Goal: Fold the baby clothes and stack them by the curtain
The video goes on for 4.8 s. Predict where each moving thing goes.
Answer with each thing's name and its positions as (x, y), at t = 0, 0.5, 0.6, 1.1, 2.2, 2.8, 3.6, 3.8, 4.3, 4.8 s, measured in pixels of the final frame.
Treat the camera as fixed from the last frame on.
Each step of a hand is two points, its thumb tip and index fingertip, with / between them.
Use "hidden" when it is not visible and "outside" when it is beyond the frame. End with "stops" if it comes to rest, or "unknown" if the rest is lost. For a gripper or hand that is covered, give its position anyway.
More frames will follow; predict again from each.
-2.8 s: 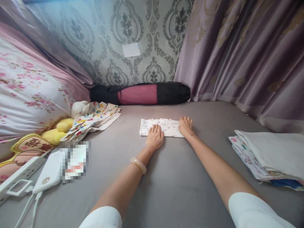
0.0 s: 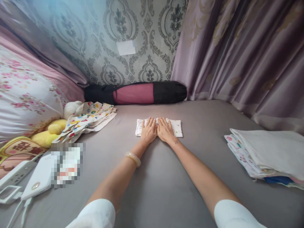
left hand: (156, 127)/(157, 121) (156, 127)/(156, 122) (156, 126)/(154, 120) (156, 127)/(154, 122) (152, 125)/(145, 122) (150, 124)/(141, 122) (146, 127)/(143, 123) (146, 127)/(143, 122) (146, 127)/(142, 122) (148, 128)/(146, 123)
right hand: (158, 127)/(158, 120) (159, 127)/(159, 120) (160, 126)/(160, 119) (160, 127)/(161, 121) (165, 126)/(169, 121) (169, 126)/(174, 121) unknown

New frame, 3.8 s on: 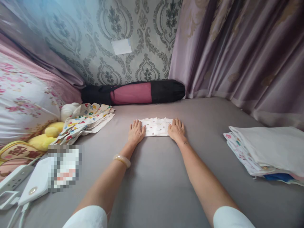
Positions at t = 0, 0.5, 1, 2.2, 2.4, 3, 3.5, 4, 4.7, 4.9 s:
left hand: (144, 127)/(141, 122) (144, 127)/(141, 122) (146, 127)/(144, 123) (147, 128)/(146, 125) (147, 127)/(146, 125) (145, 128)/(144, 125) (139, 126)/(140, 121) (132, 123)/(134, 121) (128, 122)/(131, 122) (128, 122)/(131, 122)
right hand: (170, 124)/(174, 119) (170, 125)/(173, 120) (165, 124)/(168, 119) (160, 126)/(162, 121) (157, 125)/(159, 120) (154, 126)/(156, 120) (148, 126)/(151, 120) (142, 126)/(145, 120) (135, 127)/(138, 121) (135, 127)/(137, 121)

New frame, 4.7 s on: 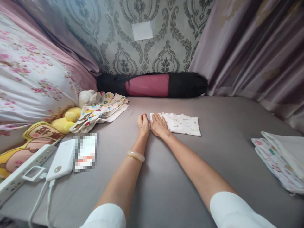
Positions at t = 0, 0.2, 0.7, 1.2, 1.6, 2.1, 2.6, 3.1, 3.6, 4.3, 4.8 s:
left hand: (144, 115)/(146, 115) (143, 115)/(147, 115) (143, 114)/(147, 115) (155, 119)/(157, 115) (157, 120)/(159, 117) (162, 123)/(161, 118) (162, 123)/(161, 119) (163, 123)/(161, 119) (163, 123)/(161, 119) (163, 122)/(161, 118) (160, 116)/(160, 115)
right hand: (151, 121)/(153, 115) (151, 121)/(153, 115) (149, 120)/(150, 115) (160, 120)/(161, 114) (162, 119)/(163, 114) (170, 121)/(173, 115) (176, 120)/(178, 115) (176, 121)/(179, 116) (181, 120)/(186, 117) (187, 120)/(189, 118) (187, 119)/(189, 116)

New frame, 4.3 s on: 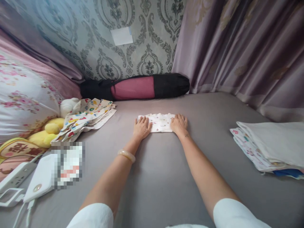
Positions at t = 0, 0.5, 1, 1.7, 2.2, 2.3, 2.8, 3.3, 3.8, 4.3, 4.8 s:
folded white patterned baby shirt: (161, 123) (162, 123) (162, 123) (162, 122) (166, 113) (166, 117) (166, 134) (165, 139) stops
left hand: (151, 123)/(150, 119) (148, 118)/(148, 117) (148, 119)/(147, 116) (146, 116)/(148, 116) (145, 111)/(148, 108) (145, 115)/(149, 112) (143, 137)/(150, 134) (148, 149)/(152, 146) (155, 148)/(160, 147) (162, 141)/(158, 145) (163, 135)/(163, 126)
right hand: (174, 118)/(176, 116) (174, 117)/(176, 114) (174, 118)/(175, 115) (178, 115)/(175, 113) (185, 109)/(182, 107) (187, 113)/(183, 111) (191, 135)/(185, 133) (190, 146)/(182, 144) (176, 148)/(170, 146) (172, 141)/(170, 143) (166, 136)/(164, 127)

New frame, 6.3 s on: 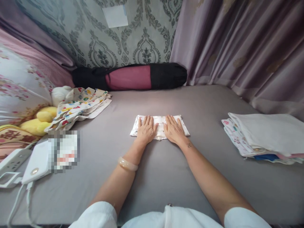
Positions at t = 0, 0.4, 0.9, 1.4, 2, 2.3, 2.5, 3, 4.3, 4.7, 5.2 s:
left hand: (157, 124)/(153, 117) (156, 123)/(152, 116) (153, 122)/(148, 117) (150, 122)/(144, 117) (146, 122)/(140, 116) (144, 119)/(141, 116) (137, 114)/(139, 115) (126, 114)/(127, 115) stops
right hand: (165, 124)/(166, 117) (166, 123)/(167, 116) (167, 123)/(169, 117) (170, 122)/(174, 116) (175, 121)/(180, 115) (175, 121)/(180, 114) (173, 121)/(176, 114) (171, 121)/(174, 115) (160, 123)/(162, 117) (154, 123)/(159, 115) (150, 123)/(155, 115)

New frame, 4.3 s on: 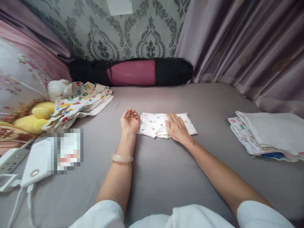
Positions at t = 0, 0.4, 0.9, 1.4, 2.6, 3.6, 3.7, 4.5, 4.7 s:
left hand: (129, 110)/(131, 110) (129, 111)/(131, 111) (130, 111)/(131, 111) (130, 111)/(131, 111) (130, 111)/(131, 111) (135, 107)/(136, 107) (143, 108)/(143, 108) (163, 122)/(163, 115) (165, 124)/(163, 117)
right hand: (167, 121)/(168, 115) (160, 121)/(165, 113) (157, 121)/(161, 113) (152, 121)/(157, 113) (143, 122)/(146, 114) (149, 123)/(150, 114) (153, 123)/(155, 114) (170, 122)/(171, 115) (172, 123)/(174, 115)

